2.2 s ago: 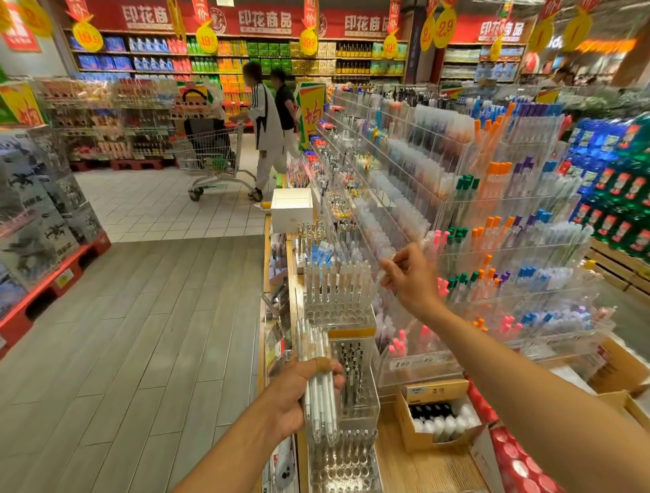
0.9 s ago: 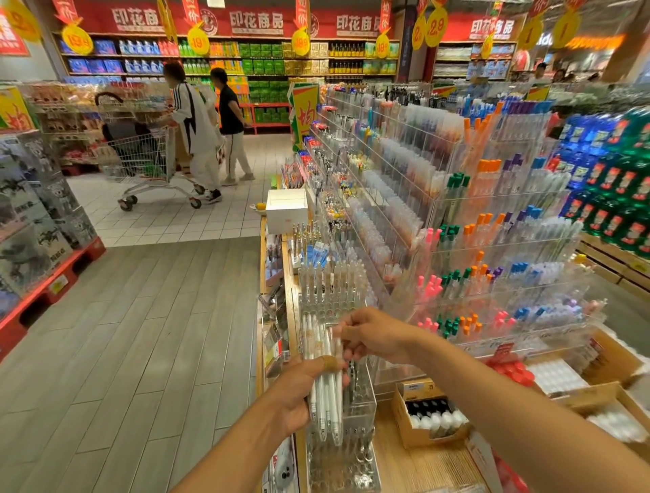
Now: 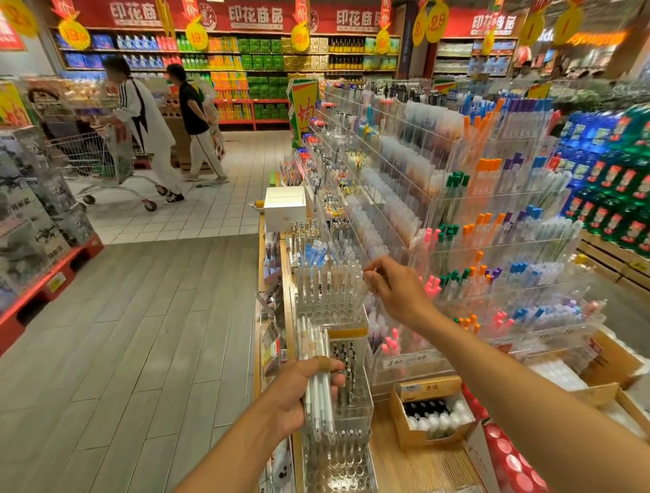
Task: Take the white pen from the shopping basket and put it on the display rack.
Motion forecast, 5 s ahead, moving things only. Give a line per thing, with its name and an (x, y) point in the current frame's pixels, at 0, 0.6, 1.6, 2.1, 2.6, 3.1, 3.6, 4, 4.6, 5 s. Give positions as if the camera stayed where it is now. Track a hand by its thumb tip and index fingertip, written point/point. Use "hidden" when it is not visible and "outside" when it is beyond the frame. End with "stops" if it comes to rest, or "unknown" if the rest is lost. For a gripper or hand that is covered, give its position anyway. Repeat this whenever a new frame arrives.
bunch of white pens: (317, 380) (314, 381) (318, 371) (310, 366) (310, 366) (312, 367) (319, 362) (314, 361) (315, 372) (309, 369)
white pen: hidden hidden (339, 357) (355, 275) (349, 277) (347, 293) hidden hidden hidden hidden
white pen: hidden hidden hidden hidden hidden hidden (328, 352) (345, 296) (352, 280) (348, 294)
left hand: (340, 370)/(344, 373) (337, 370)/(341, 372) (338, 361)/(347, 358) (331, 357)/(327, 349) (329, 355)/(327, 347) (334, 357)/(333, 350) (343, 352)/(345, 348) (333, 348)/(335, 347) (329, 360)/(330, 357) (331, 357)/(336, 359)
right hand: (369, 271)/(366, 273) (358, 285)/(358, 280) (333, 313)/(340, 311) (356, 247)/(358, 244) (350, 250)/(355, 244) (341, 271)/(347, 272) (322, 307)/(328, 311) (354, 253)/(348, 253) (355, 253)/(351, 254) (349, 275)/(344, 275)

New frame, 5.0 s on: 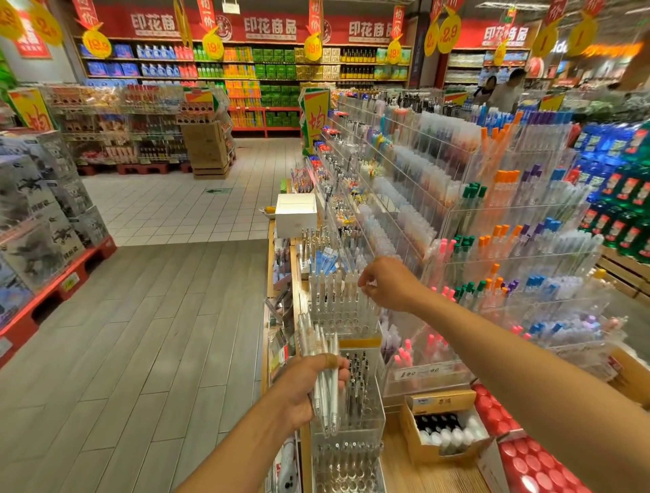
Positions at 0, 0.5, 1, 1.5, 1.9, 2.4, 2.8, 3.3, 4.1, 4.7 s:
bunch of white pens: (323, 378) (328, 365) (323, 381) (324, 382) (329, 376) (328, 369) (323, 374) (326, 378) (325, 368) (319, 358)
white pen: hidden (344, 371) (377, 290) (371, 303) hidden hidden hidden hidden hidden hidden
white pen: hidden hidden hidden hidden hidden (349, 355) (362, 284) (357, 285) hidden hidden
left hand: (345, 366)/(350, 368) (354, 351)/(358, 355) (341, 368)/(347, 371) (344, 374)/(350, 377) (351, 370)/(357, 372) (351, 357)/(358, 358) (340, 365)/(343, 360) (343, 380)/(344, 362) (349, 356)/(352, 360) (343, 351)/(332, 348)
right hand: (364, 284)/(359, 284) (341, 327)/(348, 338) (379, 264)/(379, 266) (370, 283)/(370, 281) (358, 295)/(359, 282) (346, 316)/(349, 320) (371, 252)/(368, 251) (359, 259)/(357, 258) (353, 277)/(350, 266) (356, 310)/(349, 313)

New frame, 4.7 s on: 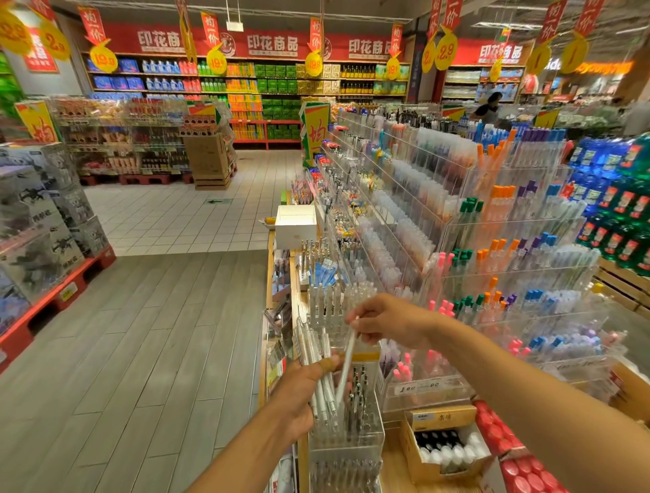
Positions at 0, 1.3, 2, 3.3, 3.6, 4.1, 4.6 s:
bunch of white pens: (318, 372) (321, 375) (324, 392) (312, 380) (314, 377) (309, 380) (312, 375)
white pen: hidden (339, 366) (360, 305) hidden hidden hidden hidden
left hand: (342, 366)/(331, 362) (346, 363)/(353, 365) (344, 383)/(344, 378) (335, 366)/(341, 358) (330, 371)/(337, 362) (327, 373)/(329, 362) (332, 365)/(338, 351)
right hand: (354, 324)/(348, 327) (343, 329)/(334, 328) (360, 279)/(365, 281) (349, 263)/(352, 270) (339, 272)/(345, 273) (342, 283)/(347, 282) (333, 289)/(336, 283)

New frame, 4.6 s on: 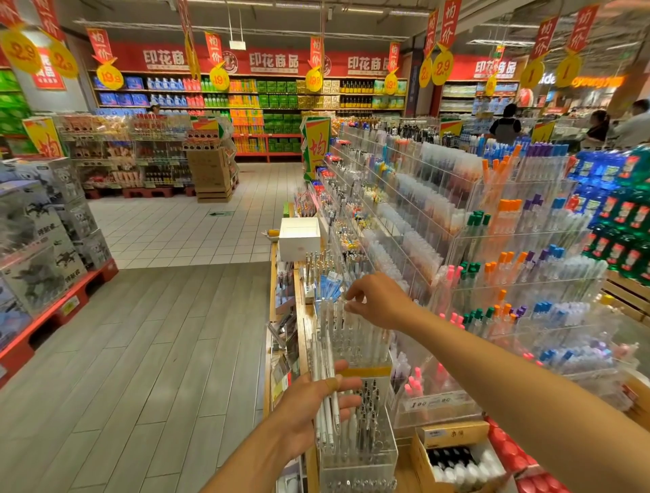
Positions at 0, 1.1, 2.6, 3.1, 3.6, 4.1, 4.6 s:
bunch of white pens: (325, 390) (322, 403) (322, 395) (327, 396) (329, 379) hidden hidden
white pen: hidden hidden hidden hidden (333, 367) (341, 333) (347, 300)
white pen: hidden hidden hidden hidden hidden (322, 385) (310, 335)
left hand: (345, 380)/(350, 366) (336, 391)/(335, 381) (343, 377)/(343, 386) (337, 364)/(345, 377) (349, 350)/(351, 355) (318, 343)/(339, 349) (315, 331)/(321, 334)
right hand: (344, 303)/(346, 297) (360, 305)/(357, 305) (360, 301)/(359, 305) (354, 320)/(350, 316) (323, 335)/(341, 343) (344, 289)/(353, 300) (350, 275)/(352, 273)

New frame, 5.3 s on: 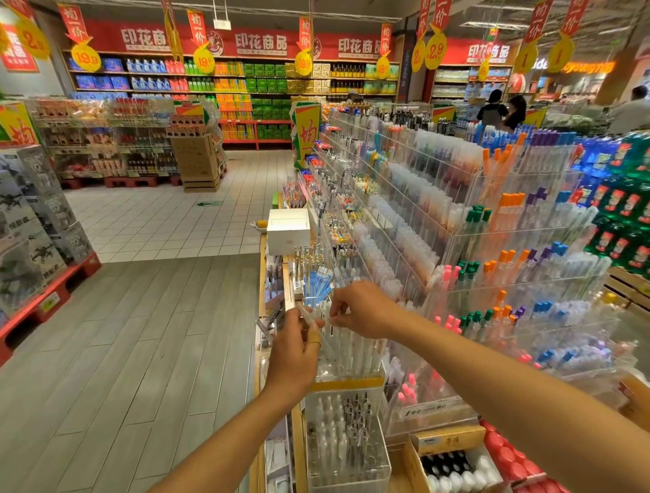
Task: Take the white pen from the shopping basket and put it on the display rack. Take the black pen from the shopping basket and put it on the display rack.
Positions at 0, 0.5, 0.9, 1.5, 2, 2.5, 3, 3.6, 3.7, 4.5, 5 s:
white pen: (313, 327) (328, 339) hidden hidden hidden hidden hidden hidden hidden hidden hidden
left hand: (315, 322)/(316, 311) (326, 336)/(335, 338) (333, 343)/(335, 342) (331, 362)/(338, 364) (400, 429)/(423, 454) outside outside outside outside outside outside
right hand: (331, 316)/(332, 313) (344, 306)/(340, 296) (374, 334)/(376, 330) (402, 347)/(396, 343) outside outside outside outside outside outside outside

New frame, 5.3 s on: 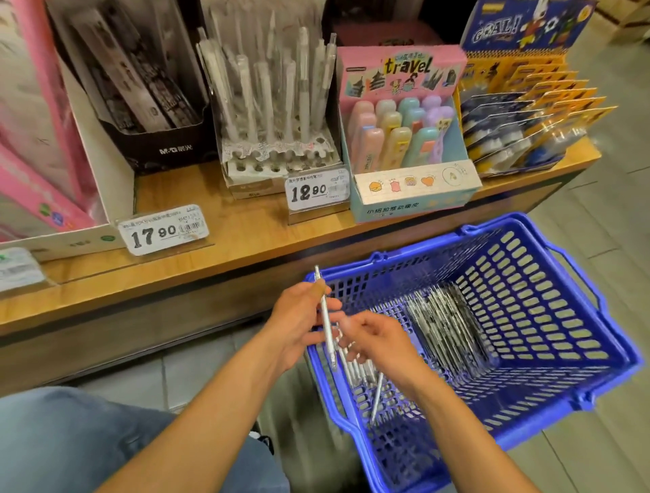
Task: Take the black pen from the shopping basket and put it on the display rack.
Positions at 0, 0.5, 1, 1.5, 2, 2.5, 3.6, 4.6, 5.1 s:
white pen: (325, 316) (315, 316) (315, 319) (312, 322) (301, 328) (302, 327) (293, 339) (299, 335) (291, 342)
white pen: (378, 396) (377, 392) (381, 351) (318, 324) (311, 322) (312, 320) (299, 336) (305, 333) (298, 337)
white pen: hidden hidden hidden hidden (366, 349) (371, 350) (303, 330) (309, 330) (302, 333)
white pen: hidden hidden hidden hidden hidden hidden (369, 349) (311, 333) (300, 334)
left hand: (323, 282)/(334, 292) (312, 281)/(324, 290) (312, 282)/(322, 290) (327, 288)/(327, 300) (311, 290)/(320, 294) (312, 289)/(321, 292) (310, 298)/(314, 301) (325, 289)/(319, 301) (312, 297)/(311, 302)
right hand: (339, 318)/(341, 331) (372, 393)/(379, 392) (378, 337)/(385, 350) (307, 325)/(312, 310) (363, 345)/(370, 347) (368, 347)/(373, 357) (376, 353)/(380, 346) (305, 337)/(317, 335) (369, 350)/(369, 355)

